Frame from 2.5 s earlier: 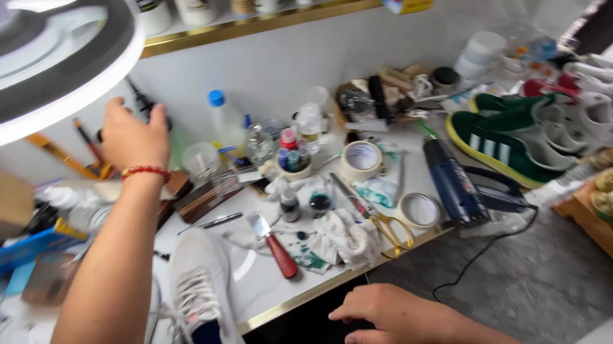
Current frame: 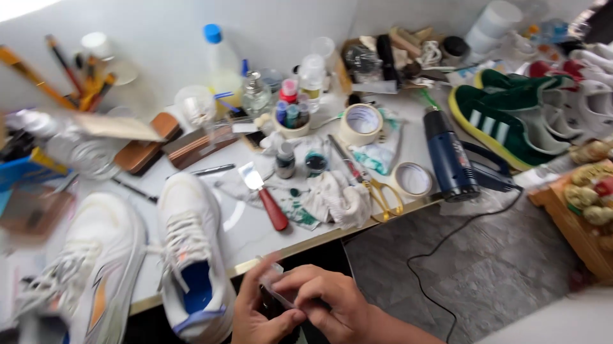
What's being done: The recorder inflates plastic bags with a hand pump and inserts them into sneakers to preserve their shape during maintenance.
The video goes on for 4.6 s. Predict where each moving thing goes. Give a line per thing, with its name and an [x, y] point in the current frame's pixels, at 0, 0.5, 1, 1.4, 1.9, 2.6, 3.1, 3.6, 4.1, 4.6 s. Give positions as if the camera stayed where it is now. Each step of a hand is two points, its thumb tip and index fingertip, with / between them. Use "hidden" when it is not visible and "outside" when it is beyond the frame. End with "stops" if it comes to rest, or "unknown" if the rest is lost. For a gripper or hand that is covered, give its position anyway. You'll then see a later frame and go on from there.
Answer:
green hand pump with black nozzle: [280, 313] [264, 334] outside outside outside outside outside outside outside outside
clear inflatable plastic bag: [278, 287] [187, 337] [219, 322] [182, 330] outside outside outside outside outside outside
left hand: [305, 308]/[277, 256] outside outside outside outside outside outside outside outside outside
right hand: [304, 304]/[303, 301] outside/[375, 335] [363, 328]/[361, 314] outside outside outside outside outside outside outside

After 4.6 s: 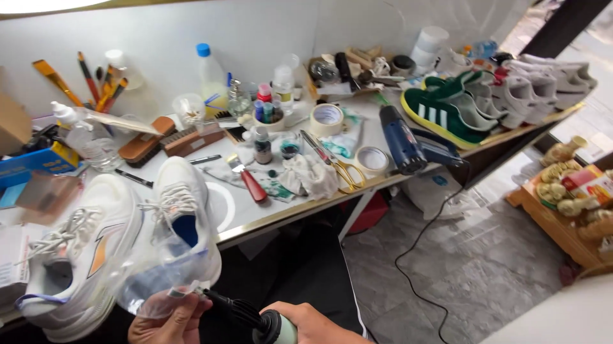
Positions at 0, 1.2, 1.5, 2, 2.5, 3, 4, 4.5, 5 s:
green hand pump with black nozzle: [280, 330] [287, 336] [287, 335] [283, 331] [282, 332] [279, 332] outside outside outside
clear inflatable plastic bag: [161, 282] [179, 275] [177, 281] [180, 292] [189, 285] [184, 295] [169, 299] [114, 330] [125, 293]
left hand: [187, 300]/[184, 293] [184, 294]/[187, 278] [196, 295]/[190, 280] [219, 308]/[214, 295] [220, 315]/[223, 308] [226, 314]/[219, 295] [189, 324]/[213, 314] [136, 338]/[165, 336] [175, 324]/[197, 333]
right hand: outside/[260, 320] outside/[264, 329] outside/[266, 328] outside/[265, 308] outside/[269, 301] outside/[265, 303] outside/[238, 336] outside outside/[223, 338]

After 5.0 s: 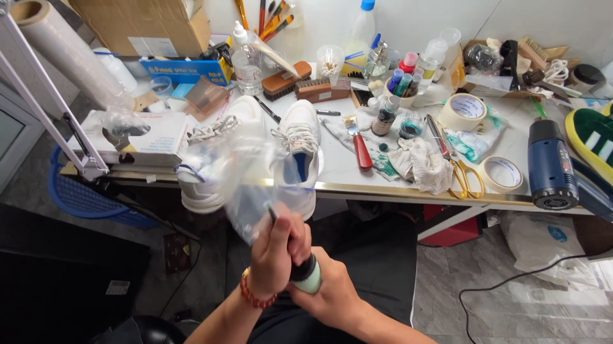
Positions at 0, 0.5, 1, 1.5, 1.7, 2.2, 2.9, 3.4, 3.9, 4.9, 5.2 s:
green hand pump with black nozzle: [307, 277] [305, 270] [321, 281] [332, 271] [336, 258] [314, 288] [312, 280] [309, 286] [307, 286] [310, 279] [310, 282]
clear inflatable plastic bag: [251, 182] [242, 183] [173, 187] [231, 200] [230, 199] [220, 183] [221, 179] [216, 187] [204, 153] [213, 186] [211, 180]
left hand: [279, 223]/[290, 240] [263, 217]/[276, 237] [212, 227]/[237, 243] [268, 242]/[287, 254] [271, 238]/[296, 237] [237, 225]/[253, 240] [248, 224]/[257, 241] [243, 222]/[262, 224] [231, 206]/[243, 221] [239, 226]/[262, 221] [231, 214]/[254, 216]
right hand: [288, 285]/[299, 257] [287, 280]/[299, 255] [303, 290]/[311, 269] [310, 277]/[320, 254] [317, 261]/[335, 238] [302, 318]/[298, 272] [294, 305]/[293, 265] [293, 310]/[291, 267] [296, 311]/[294, 271] [297, 301]/[298, 263] [298, 304]/[298, 267]

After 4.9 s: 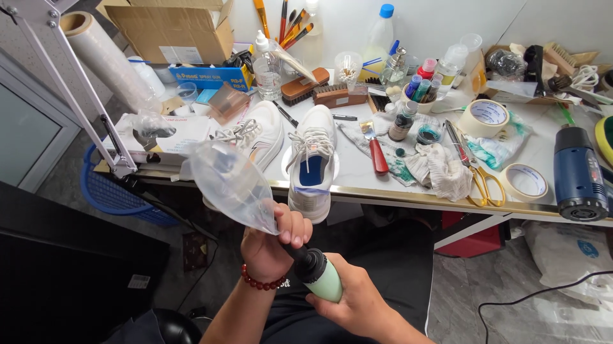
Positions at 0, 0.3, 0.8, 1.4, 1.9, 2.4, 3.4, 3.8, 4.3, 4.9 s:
green hand pump with black nozzle: [322, 278] [323, 282] [348, 288] [593, 139] [565, 123] stops
clear inflatable plastic bag: [233, 184] [231, 179] [251, 165] [307, 187] [344, 192] [372, 198] [358, 161] [343, 166] [341, 191] [391, 217]
white sneaker with blue insole: [312, 161] [312, 161] [312, 161] [312, 161] [312, 161] [312, 161] [328, 153] [329, 168] [332, 182] [326, 205]
left hand: [256, 224]/[278, 220] [248, 213]/[270, 215] [258, 202]/[265, 203] [293, 217]/[295, 218] [336, 223]/[339, 222] [354, 224]/[353, 226] [328, 137]/[323, 137] [332, 156]/[329, 152] [306, 130]/[312, 131] [290, 162]/[318, 146]
right hand: [309, 302]/[311, 265] [310, 305]/[311, 268] [339, 307]/[338, 274] [557, 140]/[606, 125] [535, 128]/[582, 117] [370, 209]/[370, 184] [370, 188]/[370, 150] [354, 187]/[332, 163] [358, 198]/[345, 177] [392, 224]/[392, 205]

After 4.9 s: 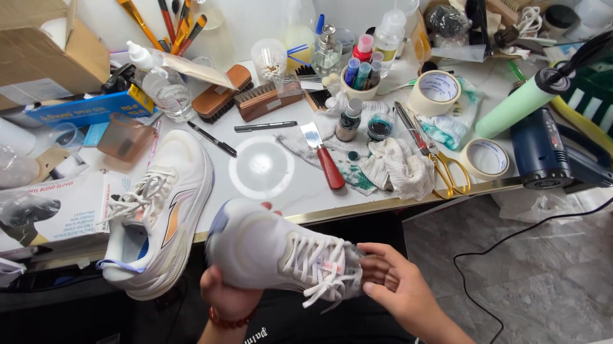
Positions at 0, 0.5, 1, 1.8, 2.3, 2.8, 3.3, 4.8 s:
white sneaker with blue insole: [285, 256] [301, 286] [319, 296] [319, 300] [312, 297] [301, 286] [287, 283] [293, 283]
left hand: [214, 267]/[252, 210] [218, 256]/[246, 231] [270, 321]/[259, 299] [273, 336]/[263, 295] [257, 329]/[262, 286] [227, 299]/[244, 262] [213, 298]/[227, 264] [208, 292]/[236, 257]
right hand: [366, 277]/[360, 250] [356, 293]/[344, 282] [373, 308]/[360, 306] [364, 314]/[348, 316] [350, 294]/[332, 282] [349, 275]/[339, 285] [361, 272]/[351, 263] [351, 270]/[338, 235]

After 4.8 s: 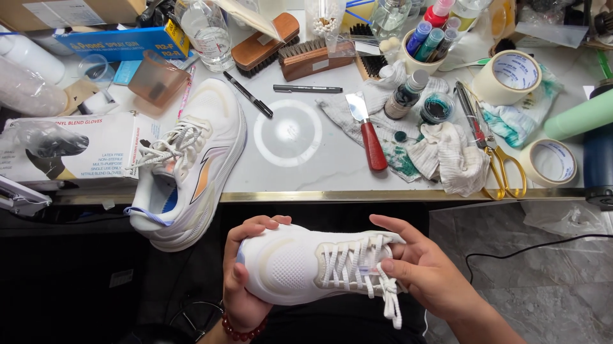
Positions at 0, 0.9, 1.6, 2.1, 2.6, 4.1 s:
white sneaker with blue insole: [321, 265] [317, 238] [310, 227] [136, 309] hidden [212, 160]
white sneaker with blue insole: [190, 164] [190, 164] [190, 164] [190, 164] [197, 168] [333, 189]
left hand: [237, 264]/[265, 229] [251, 266]/[270, 198] [210, 228]/[255, 188] outside/[139, 304] unknown
right hand: [384, 260]/[372, 220] [398, 248]/[382, 216] [370, 281]/[367, 233] [304, 303]/[291, 264] [185, 265]/[171, 227] [345, 286]/[336, 255]

